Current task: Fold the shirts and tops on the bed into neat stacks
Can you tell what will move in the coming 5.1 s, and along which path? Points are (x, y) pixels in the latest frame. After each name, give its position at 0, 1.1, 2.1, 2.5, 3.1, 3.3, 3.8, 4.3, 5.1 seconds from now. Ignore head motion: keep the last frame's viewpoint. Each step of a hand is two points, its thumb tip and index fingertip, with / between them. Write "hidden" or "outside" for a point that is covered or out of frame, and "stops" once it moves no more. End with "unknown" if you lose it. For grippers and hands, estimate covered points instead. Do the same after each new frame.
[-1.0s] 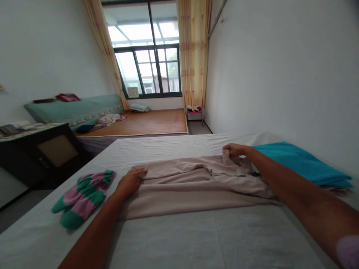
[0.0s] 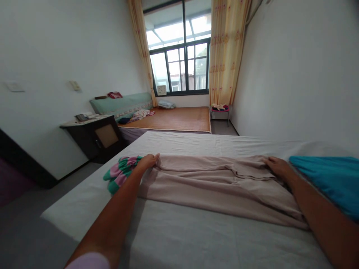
beige shirt: (216, 187) (220, 187) (215, 181) (214, 182) (214, 181) (212, 179) (213, 178) (212, 182) (214, 184)
left hand: (159, 156)/(156, 163) (163, 157)/(161, 159) (190, 178)/(193, 173) (164, 181)/(165, 177) (162, 167)/(162, 167) (162, 166)/(161, 164) (157, 173)/(153, 164) (153, 172)/(154, 169) (155, 171)/(155, 168)
right hand: (263, 160)/(265, 165) (260, 159)/(263, 164) (247, 176)/(247, 178) (255, 184)/(256, 183) (265, 174)/(259, 169) (266, 167)/(262, 163) (235, 207)/(227, 206) (240, 223)/(227, 216) (289, 179)/(279, 178)

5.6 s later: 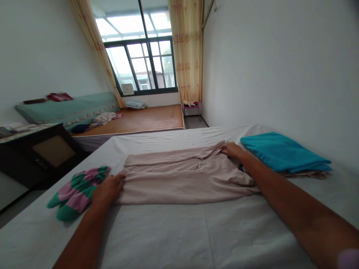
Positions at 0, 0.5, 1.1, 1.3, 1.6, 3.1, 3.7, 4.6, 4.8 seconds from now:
beige shirt: (185, 176) (184, 177) (189, 177) (189, 178) (189, 178) (189, 180) (185, 177) (180, 172) (192, 180)
left hand: (123, 179)/(124, 177) (123, 178)/(124, 176) (186, 162)/(187, 161) (181, 157)/(182, 158) (178, 163)/(182, 161) (187, 163)/(190, 160) (157, 154)/(157, 154) (203, 168)/(204, 163) (197, 160)/(198, 154)
right hand: (223, 151)/(222, 151) (222, 151)/(216, 144) (230, 159)/(222, 156) (231, 159)/(222, 156) (230, 166)/(221, 163) (227, 161)/(220, 162) (231, 157)/(231, 159) (231, 163)/(229, 166) (230, 156)/(227, 157)

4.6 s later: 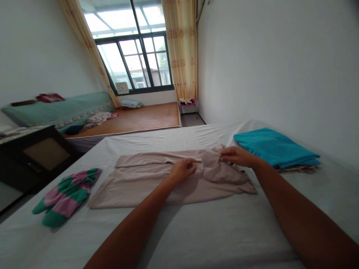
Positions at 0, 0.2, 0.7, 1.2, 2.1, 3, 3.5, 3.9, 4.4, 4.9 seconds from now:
beige shirt: (171, 172) (184, 179) (180, 183) (184, 185) (173, 178) (171, 177) (171, 177) (169, 177) (174, 177) (179, 180)
left hand: (194, 167)/(196, 162) (189, 159)/(190, 153) (184, 167)/(191, 165) (194, 172)/(198, 167) (226, 190)/(223, 190) (207, 178)/(205, 179) (206, 178)/(205, 178) (197, 171)/(200, 170) (206, 180)/(207, 178) (154, 165)/(158, 162)
right hand: (221, 161)/(220, 164) (221, 154)/(219, 155) (229, 169)/(228, 171) (223, 169)/(222, 166) (228, 153)/(228, 152) (225, 169)/(231, 171) (229, 167)/(226, 168) (223, 170)/(228, 171) (217, 162)/(218, 162) (224, 164)/(217, 165)

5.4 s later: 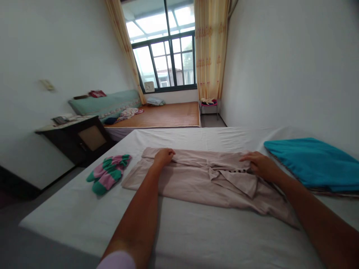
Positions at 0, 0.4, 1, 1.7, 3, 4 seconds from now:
beige shirt: (201, 180) (200, 179) (201, 180) (202, 178) (202, 179) (224, 180)
left hand: (170, 155)/(174, 154) (159, 155)/(159, 155) (141, 164)/(142, 165) (147, 155)/(146, 155) (147, 158)/(143, 160) unknown
right hand: (251, 165)/(239, 163) (240, 173)/(233, 175) (238, 173)/(234, 175) (237, 173)/(234, 175) (227, 178)/(221, 170) (236, 172)/(232, 174)

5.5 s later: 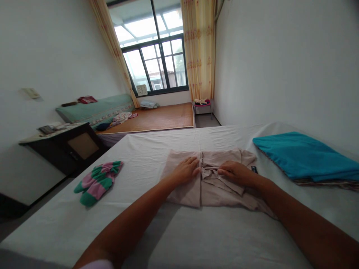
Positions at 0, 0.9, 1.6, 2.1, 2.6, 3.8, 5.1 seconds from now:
beige shirt: (212, 181) (210, 181) (187, 177) (193, 177) (206, 178) (199, 179) (194, 177)
left hand: (199, 169)/(199, 161) (165, 159)/(161, 166) (146, 159)/(145, 160) (172, 155)/(171, 144) (208, 149)/(207, 143) (193, 189)/(197, 173) (181, 172)/(183, 164)
right hand: (219, 172)/(223, 178) (230, 158)/(228, 160) (233, 157)/(231, 160) (230, 160)/(229, 164) (227, 162)/(226, 166) (199, 161)/(194, 155) (209, 156)/(210, 147)

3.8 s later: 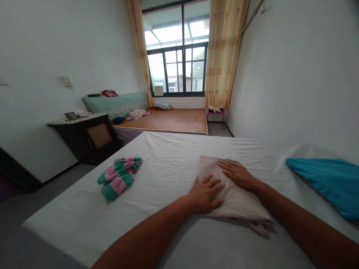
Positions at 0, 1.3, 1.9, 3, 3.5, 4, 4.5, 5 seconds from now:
beige shirt: (233, 194) (228, 190) (227, 193) (246, 192) (311, 168) outside outside outside
left hand: (224, 204)/(227, 186) (207, 181)/(208, 172) (207, 181)/(208, 172) (204, 177)/(205, 171) (204, 177)/(205, 172) (204, 177)/(206, 171) (203, 182)/(206, 175) (125, 166)/(123, 165)
right hand: (225, 172)/(219, 165) (236, 169)/(236, 158) (235, 168)/(235, 161) (252, 177)/(248, 174) (296, 152)/(288, 146) outside (228, 189)/(221, 179) (227, 191)/(218, 184)

